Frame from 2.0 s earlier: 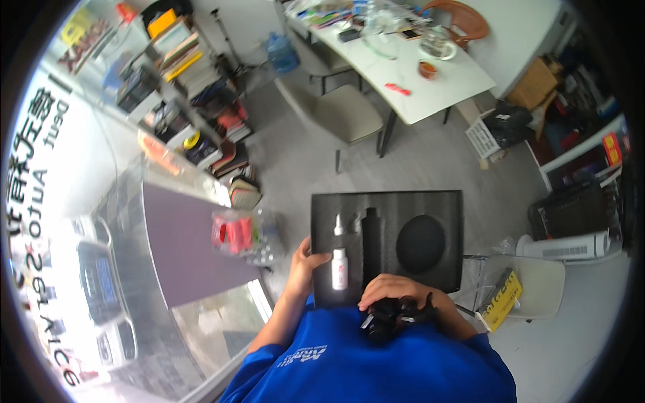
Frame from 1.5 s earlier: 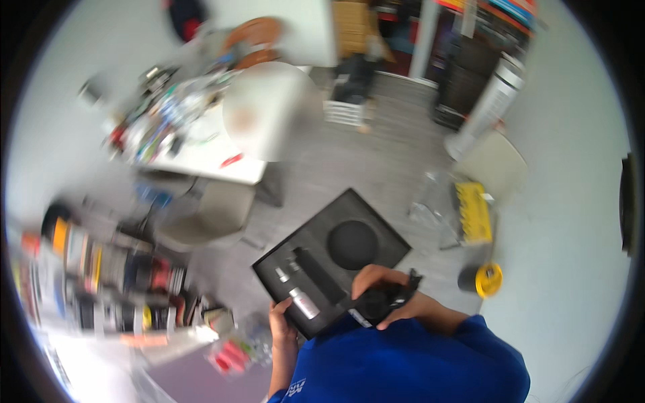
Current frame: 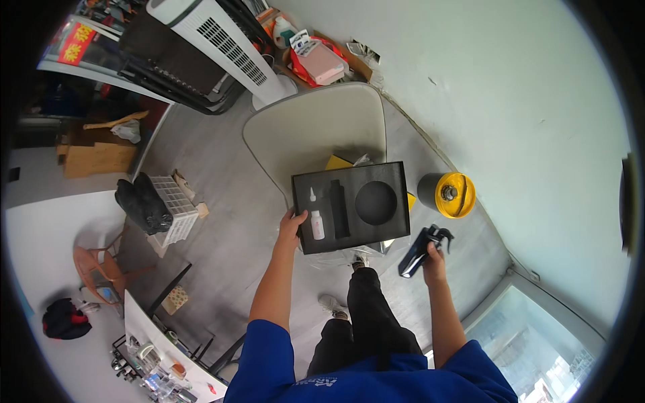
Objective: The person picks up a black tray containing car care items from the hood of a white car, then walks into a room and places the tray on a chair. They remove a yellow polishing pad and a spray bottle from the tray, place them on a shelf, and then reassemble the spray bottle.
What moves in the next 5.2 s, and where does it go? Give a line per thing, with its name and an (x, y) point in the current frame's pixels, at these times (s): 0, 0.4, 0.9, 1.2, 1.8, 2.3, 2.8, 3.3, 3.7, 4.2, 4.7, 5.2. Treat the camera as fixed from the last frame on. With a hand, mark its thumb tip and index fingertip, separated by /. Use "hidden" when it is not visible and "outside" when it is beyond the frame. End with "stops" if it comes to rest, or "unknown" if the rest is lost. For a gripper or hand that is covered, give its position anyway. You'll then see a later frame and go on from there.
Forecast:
black bottle with blue label: (415, 255) (386, 261) (409, 345) (402, 329) (305, 364) outside outside outside outside outside outside outside
black spray trigger head with tube: (441, 237) (400, 242) (418, 332) (412, 308) (331, 356) outside outside outside outside outside stops
clear plastic bag: (338, 257) (338, 257) (373, 306) (350, 302) (274, 395) outside outside outside outside outside outside outside
left hand: (305, 213)/(299, 207) (302, 205)/(301, 200) (317, 200)/(313, 197) (323, 220)/(325, 212) (301, 366)/(301, 362) outside outside outside outside outside outside outside
right hand: (431, 246)/(427, 238) (386, 248)/(391, 245) (421, 353)/(397, 342) (416, 330)/(384, 327) (315, 383)/(300, 348) outside outside outside outside outside stops

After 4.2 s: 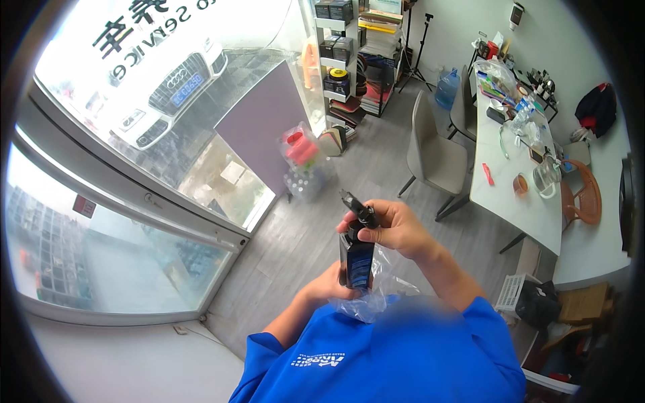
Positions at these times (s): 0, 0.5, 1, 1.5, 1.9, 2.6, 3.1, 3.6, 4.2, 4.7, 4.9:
black bottle with blue label: (357, 260) (348, 254) (347, 254) (349, 258) (349, 261) (360, 270) (356, 277) (355, 275) (412, 278) (489, 319) (513, 330)
black spray trigger head with tube: (360, 210) (351, 206) (355, 202) (373, 200) (393, 201) (381, 242) (377, 246) (373, 242) (446, 264) (527, 325) (542, 337)
clear plastic bag: (378, 292) (370, 288) (376, 282) (372, 284) (353, 285) (332, 242) (336, 239) (333, 235) (403, 241) (495, 276) (524, 289)
small black bottle cap: (356, 228) (347, 224) (349, 226) (357, 226) (375, 227) hidden hidden hidden hidden hidden hidden
left hand: (361, 297)/(368, 277) (353, 292)/(360, 271) (351, 289)/(358, 269) (350, 290)/(358, 272) (350, 281)/(349, 260) (355, 279)/(353, 258) (358, 285)/(354, 267) (359, 282)/(353, 265) (416, 293)/(422, 268) (482, 332)/(497, 318) (506, 339)/(519, 327)
right hand: (357, 239)/(351, 216) (349, 239)/(341, 210) (347, 239)/(341, 210) (362, 228)/(352, 205) (381, 232)/(381, 227) (384, 270)/(373, 266) (380, 274)/(373, 273) (377, 270)/(368, 269) (441, 284)/(435, 284) (520, 332)/(517, 329) (539, 338)/(537, 333)

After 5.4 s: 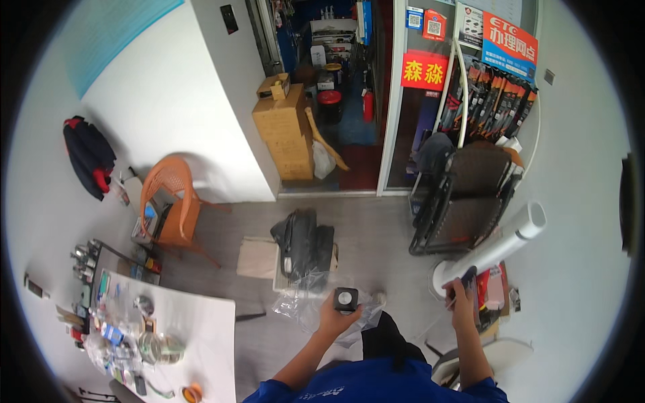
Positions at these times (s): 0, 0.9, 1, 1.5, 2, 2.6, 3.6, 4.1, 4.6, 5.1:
black bottle with blue label: (346, 299) (317, 121) (312, 111) (299, 91) (318, 76) (333, 74) (331, 70) hidden hidden hidden
black spray trigger head with tube: (467, 279) (352, 69) (338, 63) (297, 75) (294, 70) (299, 62) (297, 62) (307, 54) stops
clear plastic bag: (310, 302) (299, 120) (293, 110) (298, 90) (309, 79) (329, 75) (326, 73) (314, 78) (303, 82) (304, 65)
left hand: (363, 306)/(349, 293) (326, 121)/(317, 117) (322, 110)/(313, 106) (304, 89)/(295, 90) (317, 76)/(311, 79) (332, 74)/(326, 76) (328, 72)/(325, 73) (309, 80)/(304, 84) (302, 78)/(297, 83) (299, 62)/(295, 64)
right hand: (454, 281)/(445, 289) (351, 89)/(353, 95) (339, 84)/(339, 90) (292, 102)/(295, 106) (301, 102)/(302, 103) (298, 96)/(295, 93) (299, 97)/(296, 93) (308, 66)/(307, 64) (318, 30)/(317, 31) (308, 16)/(309, 15)

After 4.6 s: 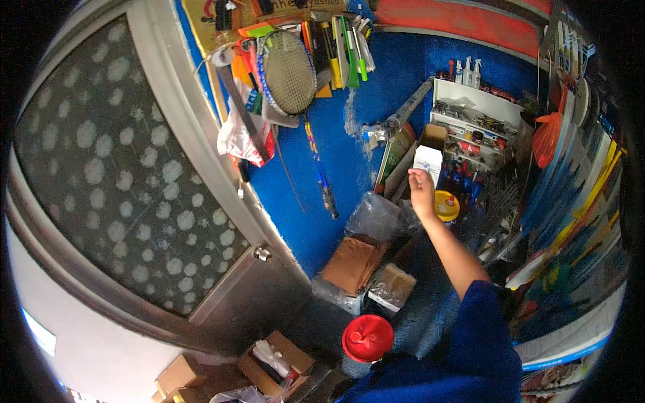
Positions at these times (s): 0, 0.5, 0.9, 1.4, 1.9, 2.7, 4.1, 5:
black bottle with blue label: hidden hidden hidden hidden (306, 372) (329, 320) (335, 312) (338, 310)
clear plastic bag: (242, 396) (272, 349) (295, 329) (319, 339) (353, 342) (329, 334) (323, 341) (323, 336)
thin black hand tool: hidden hidden hidden (363, 43) (370, 30) (327, 257) (335, 282) (337, 275)
left hand: outside (249, 355)/(238, 353) (280, 351)/(271, 353) (297, 353)/(289, 357) (311, 352)/(307, 358) (342, 316)/(325, 321) (344, 313)/(327, 319) (348, 311)/(329, 316)
right hand: (406, 175)/(406, 173) (398, 92)/(402, 89) (373, 50)/(375, 52) (358, 44)/(361, 48) (380, 18)/(383, 24) (341, 251)/(332, 257) (344, 267)/(337, 261) (342, 255)/(331, 258)

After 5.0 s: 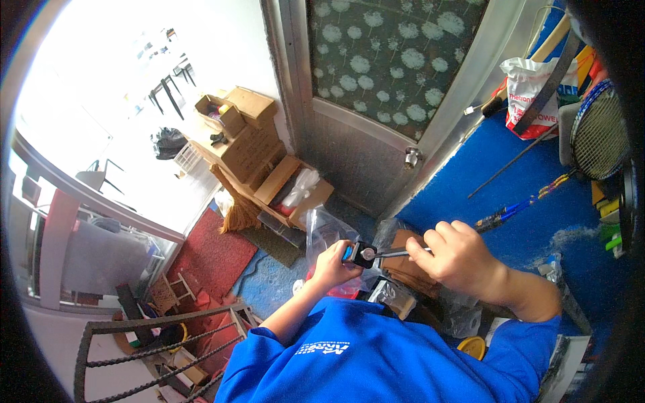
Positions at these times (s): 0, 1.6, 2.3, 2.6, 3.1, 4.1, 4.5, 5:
black bottle with blue label: (360, 255) (331, 241) (270, 201) (273, 223) (248, 220) (171, 205) (172, 200) (178, 181)
black spray trigger head with tube: (218, 139) (218, 139) (218, 139) (218, 139) (218, 139) (185, 124) (142, 108) (96, 109)
clear plastic bag: (328, 240) (342, 252) (321, 237) (316, 255) (282, 243) (170, 198) (171, 202) (174, 191)
thin black hand tool: (399, 253) (515, 248) hidden hidden hidden hidden hidden hidden
left hand: (359, 266)/(352, 245) (344, 255)/(342, 246) (293, 219)/(284, 203) (289, 225)/(282, 219) (271, 221)/(259, 220) (182, 200)/(172, 195) (183, 196)/(173, 193) (185, 183)/(174, 179)
right hand: (425, 257)/(421, 243) (518, 257)/(524, 256) unknown

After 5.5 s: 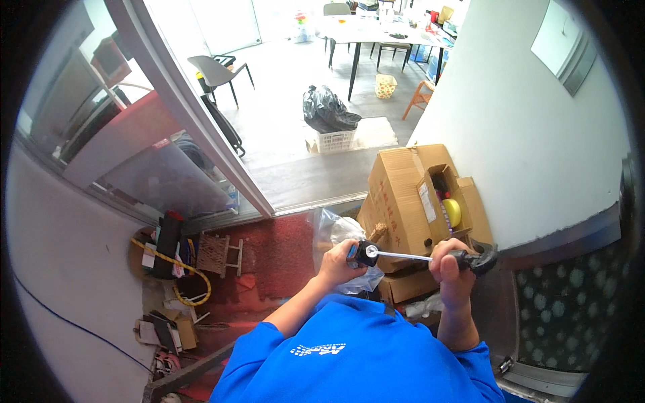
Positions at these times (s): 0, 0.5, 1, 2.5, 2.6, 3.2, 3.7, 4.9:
black bottle with blue label: (363, 254) (360, 255) (334, 240) (344, 237) (348, 235) (351, 233) (332, 241) (356, 257)
black spray trigger head with tube: (474, 260) (433, 234) (330, 246) (325, 236) (327, 232) (336, 229) (356, 221) (408, 234)
clear plastic bag: (341, 247) (333, 248) (308, 258) (316, 255) (317, 255) (316, 248) (305, 246) (350, 286)
left hand: (364, 265)/(358, 245) (361, 267)/(354, 245) (341, 256)/(323, 240) (351, 253)/(331, 236) (354, 251)/(334, 234) (360, 249)/(337, 233) (348, 251)/(326, 232) (361, 278)/(358, 269)
right hand: (445, 257)/(435, 263) (412, 234)/(420, 245) (325, 236)/(329, 228) (352, 231)/(341, 217) (355, 226)/(344, 212) (352, 230)/(349, 209) (331, 233)/(333, 210) (366, 244)/(356, 236)

